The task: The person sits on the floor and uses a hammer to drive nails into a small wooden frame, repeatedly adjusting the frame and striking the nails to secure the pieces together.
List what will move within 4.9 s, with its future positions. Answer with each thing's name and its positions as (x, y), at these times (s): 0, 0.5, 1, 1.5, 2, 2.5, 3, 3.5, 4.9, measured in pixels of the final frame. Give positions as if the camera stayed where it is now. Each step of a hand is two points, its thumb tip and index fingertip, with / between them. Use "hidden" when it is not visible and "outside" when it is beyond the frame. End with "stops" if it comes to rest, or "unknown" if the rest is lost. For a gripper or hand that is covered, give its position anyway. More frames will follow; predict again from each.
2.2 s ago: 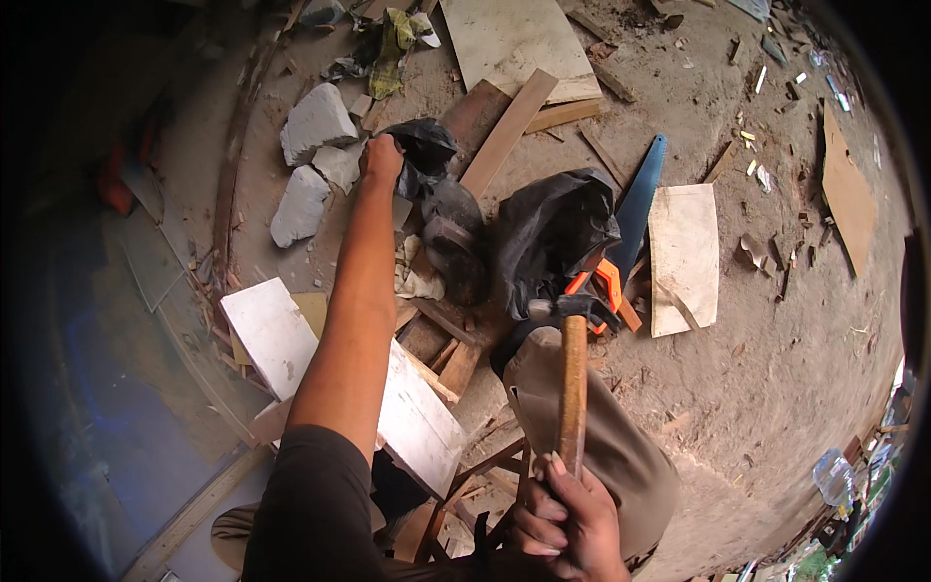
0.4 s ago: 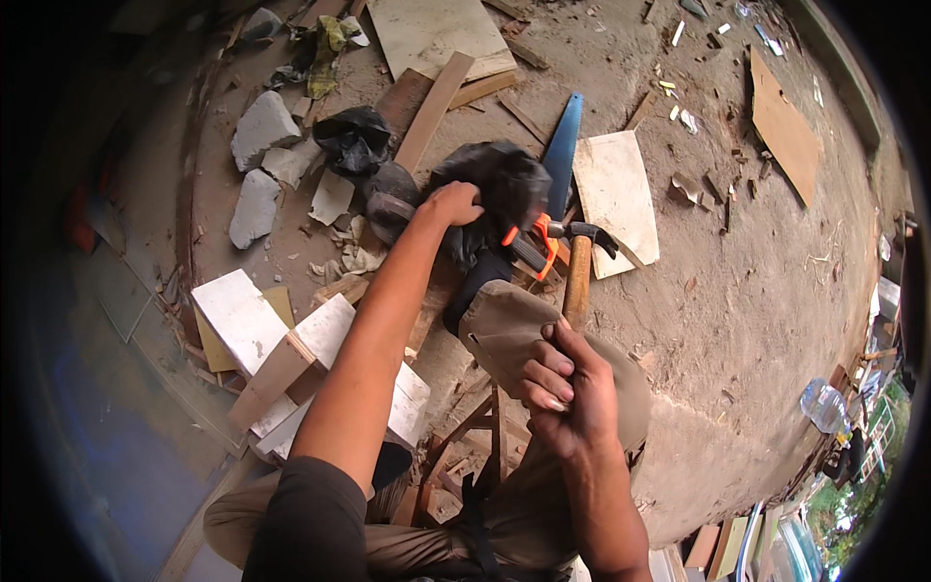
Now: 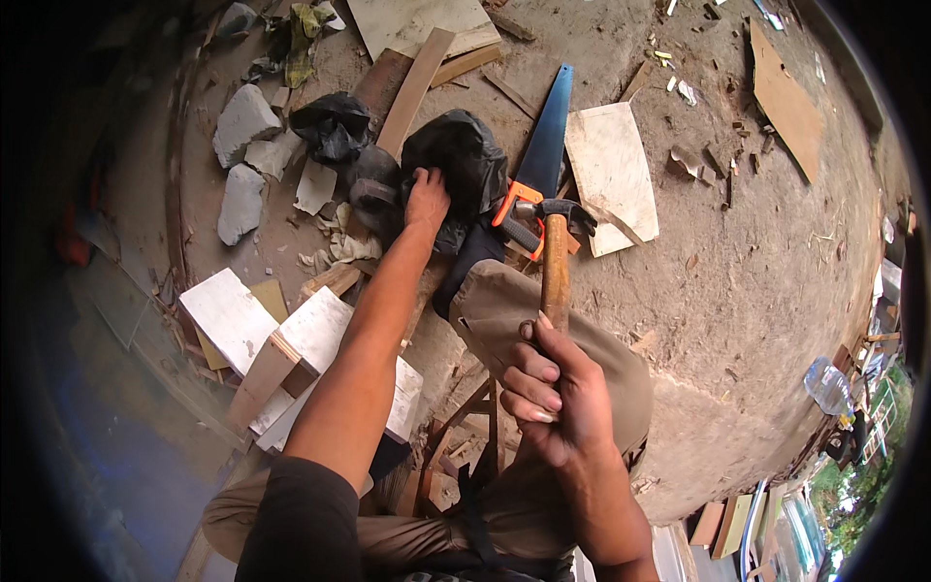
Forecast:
claw hammer with wooden handle: (554, 269) (549, 268) (540, 277) (519, 281) (555, 259) (528, 324) (504, 342) (436, 422) (274, 475)
large black plastic bag: (454, 167) (459, 163) (462, 162) (440, 196) stops
small metal nails: hidden hidden hidden (343, 287) (279, 429) (267, 428) stops
left hand: (442, 203)/(440, 189) (457, 201)/(460, 192) (465, 198)/(464, 192) (332, 281)/(346, 270) (272, 432)/(276, 431) (264, 431)/(264, 424) (265, 426)/(258, 425) (265, 429)/(258, 427) (269, 427)/(265, 423)
right hand: (549, 319)/(538, 338) (538, 329)/(518, 338) (530, 325)/(522, 349) (516, 288)/(534, 312) (544, 246)/(531, 243) (518, 316)/(529, 329) (503, 336)/(512, 349) (442, 426)/(446, 429) (309, 498)/(327, 489)

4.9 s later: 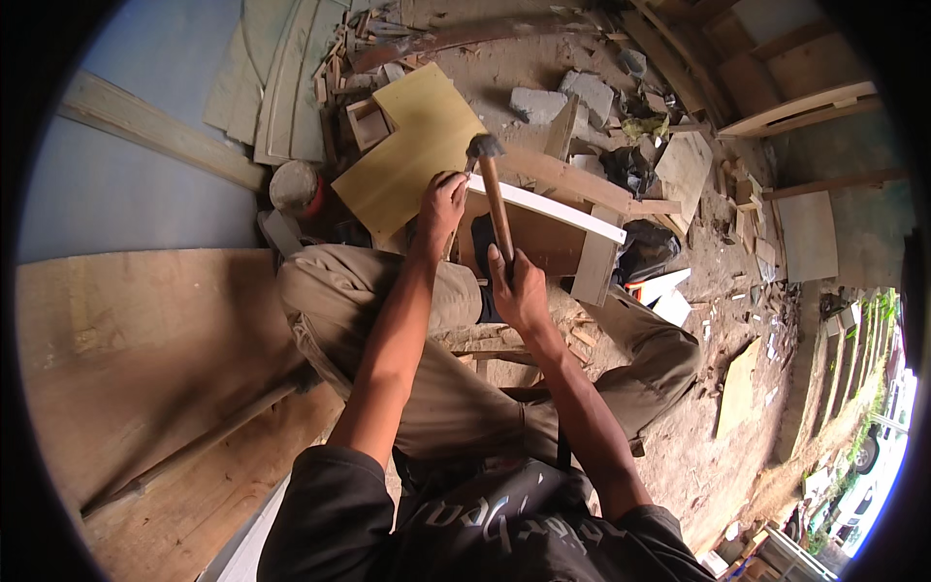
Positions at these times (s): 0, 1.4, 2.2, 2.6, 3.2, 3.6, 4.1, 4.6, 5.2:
claw hammer with wooden handle: (496, 204) (507, 205) (523, 215) (496, 214) (503, 216) (504, 217) (493, 210) (508, 203) (490, 213)
left hand: (467, 183)/(466, 177) (469, 183)/(469, 178) (466, 191)/(465, 177) (477, 197)/(469, 179) stops
right hand: (494, 253)/(506, 269) (495, 252)/(504, 265) (511, 255)/(515, 283) (499, 259)/(503, 284) (506, 262)/(504, 287) (508, 262)/(504, 291) (501, 255)/(498, 283) stops

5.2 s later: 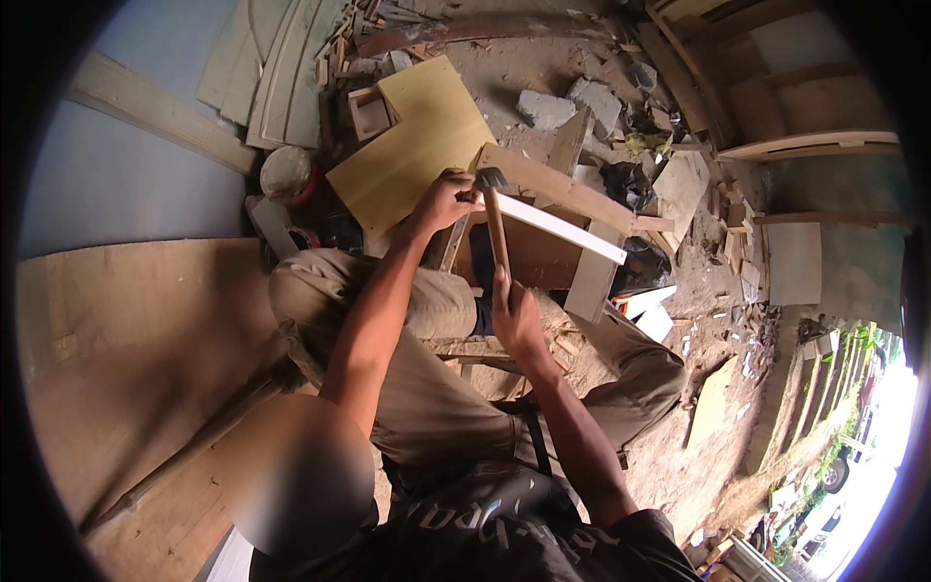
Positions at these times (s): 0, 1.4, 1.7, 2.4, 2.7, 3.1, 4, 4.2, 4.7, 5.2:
claw hammer with wooden handle: (496, 227) (508, 225) (499, 235) (602, 197) (532, 245) (522, 241) (555, 183) (506, 238) (502, 237) (499, 261)
left hand: (480, 208)/(472, 196) (482, 204)/(474, 183) (483, 206)/(475, 184) (485, 208)/(475, 186) (484, 204)/(473, 183) (478, 222)/(460, 190) (466, 228)/(465, 185) stops
right hand: (508, 270)/(503, 295) (518, 265)/(507, 299) (514, 278)/(509, 305) (559, 265)/(533, 279) (522, 284)/(513, 315) (522, 281)/(508, 313) (555, 256)/(528, 290) (525, 284)/(517, 305) (513, 275)/(507, 309) (509, 305)/(506, 330)

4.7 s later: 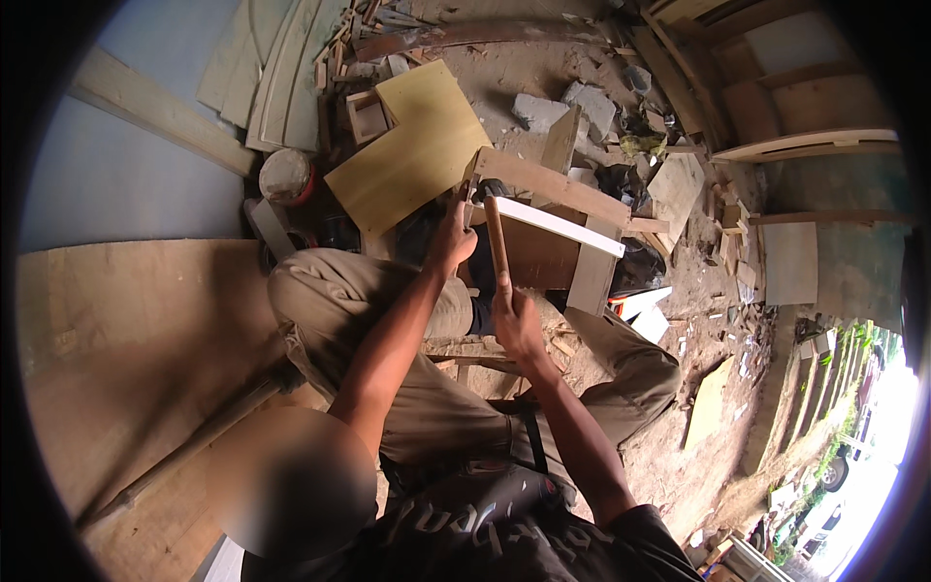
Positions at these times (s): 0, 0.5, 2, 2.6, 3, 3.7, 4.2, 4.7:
claw hammer with wooden handle: (496, 239) (493, 263) (604, 258) (519, 212) (495, 270) (581, 258) (485, 238) (503, 237)
left hand: (467, 228)/(464, 190) (466, 233)/(463, 202) (467, 233)/(462, 200) (466, 233)/(463, 210) (474, 232)/(469, 212) (472, 232)/(466, 219) (470, 231)/(465, 203) (472, 237)/(465, 201)
right hand: (507, 275)/(501, 309) (504, 305)/(501, 330) (540, 278)/(519, 288) (524, 254)/(509, 286) (504, 310)/(505, 331) (533, 289)/(514, 285) (501, 283)/(503, 301) (511, 273)/(512, 285)

